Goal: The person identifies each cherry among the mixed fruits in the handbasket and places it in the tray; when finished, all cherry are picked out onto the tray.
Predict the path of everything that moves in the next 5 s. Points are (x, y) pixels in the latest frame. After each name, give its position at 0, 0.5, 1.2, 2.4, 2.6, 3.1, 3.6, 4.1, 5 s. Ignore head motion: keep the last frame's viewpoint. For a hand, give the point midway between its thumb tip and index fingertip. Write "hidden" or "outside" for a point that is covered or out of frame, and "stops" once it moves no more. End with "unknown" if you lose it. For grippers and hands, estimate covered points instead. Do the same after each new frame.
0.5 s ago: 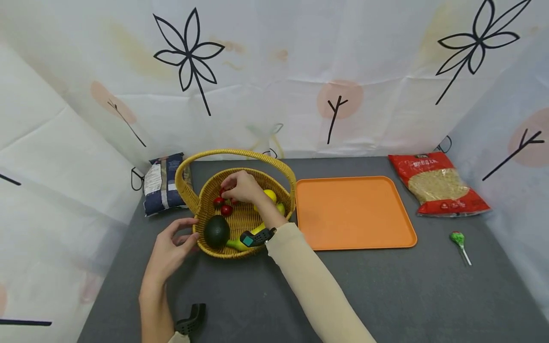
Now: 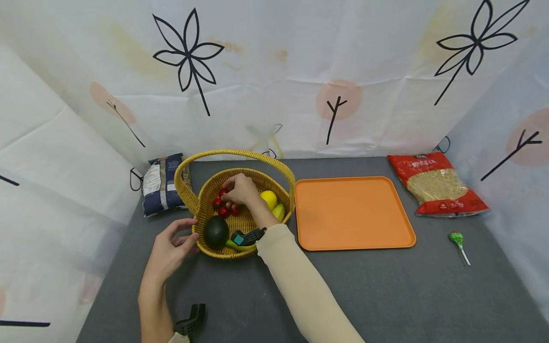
red cherry: (223, 193) (222, 190) (225, 194) (311, 196) (307, 192) stops
right hand: (219, 193) (218, 192) (222, 197) (308, 198) (304, 193) (305, 191) (307, 189) (261, 221) (228, 206)

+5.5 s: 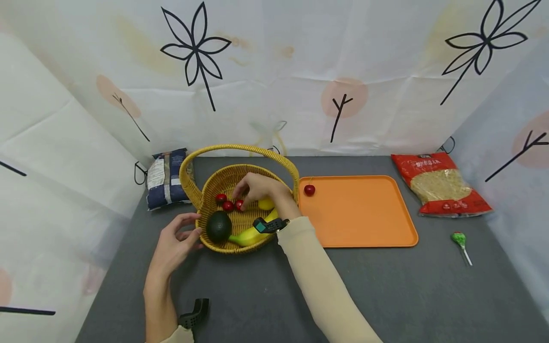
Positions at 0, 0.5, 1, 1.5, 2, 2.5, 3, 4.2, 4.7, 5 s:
red cherry: (239, 206) (239, 205) (239, 206) (233, 201) (252, 213) (309, 210) (331, 190) stops
right hand: (235, 205) (236, 208) (236, 208) (228, 205) (246, 219) (305, 216) (328, 192) (327, 188) (281, 219) (247, 205)

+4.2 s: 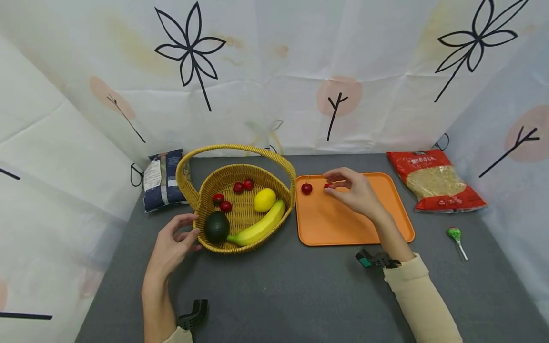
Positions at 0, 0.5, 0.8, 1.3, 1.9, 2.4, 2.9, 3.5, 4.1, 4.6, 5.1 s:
red cherry: (238, 188) (238, 188) (238, 188) (238, 188) (237, 189) (235, 190) (233, 184) (237, 205) (305, 225) (349, 188) (348, 187)
right hand: (324, 186) (278, 218) (244, 205) (227, 188) (232, 190) (232, 192) (226, 188) (230, 210) (302, 231) (347, 189) (347, 187)

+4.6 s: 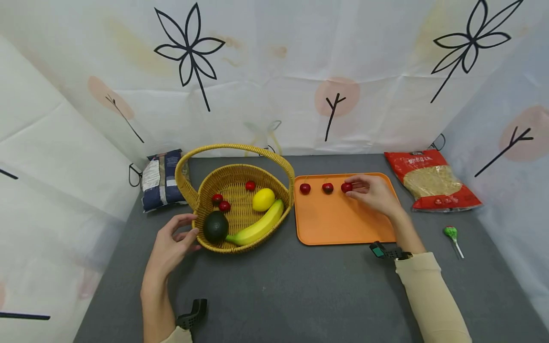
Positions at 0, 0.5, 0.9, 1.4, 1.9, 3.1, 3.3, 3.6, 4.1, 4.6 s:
red cherry: (250, 186) (250, 186) (250, 186) (250, 186) (250, 186) (233, 186) (231, 186) (227, 187) stops
right hand: (345, 189) (345, 187) (351, 181) (302, 207) (231, 192) (226, 184) (224, 186) (225, 186) (222, 190) (221, 191)

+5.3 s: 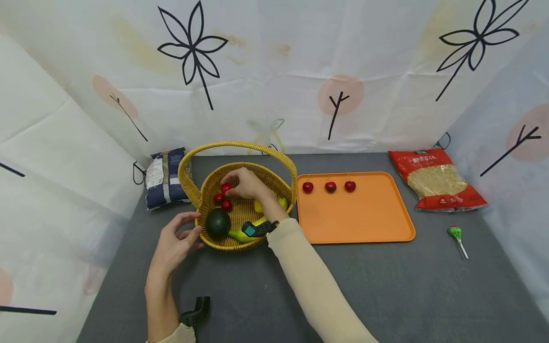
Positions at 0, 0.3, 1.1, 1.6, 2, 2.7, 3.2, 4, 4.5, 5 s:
red cherry: (226, 189) (227, 186) (279, 210) (318, 198) (313, 211) stops
right hand: (221, 189) (221, 187) (275, 215) (313, 204) (309, 215) (307, 218) (309, 214) (225, 203) stops

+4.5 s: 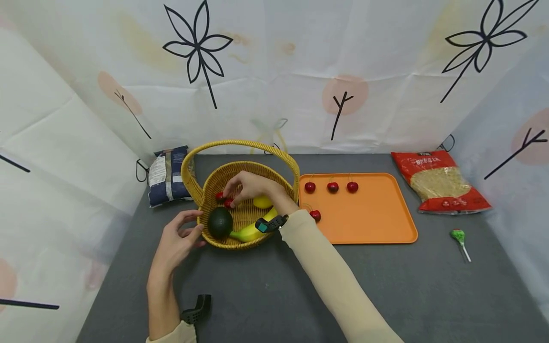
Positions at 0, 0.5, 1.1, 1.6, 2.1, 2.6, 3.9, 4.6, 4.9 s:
red cherry: (229, 203) (229, 203) (228, 203) (226, 199) (260, 216) (318, 212) (335, 212) stops
right hand: (226, 202) (227, 204) (226, 203) (223, 202) (257, 221) (314, 216) (331, 211) (276, 220) (238, 209)

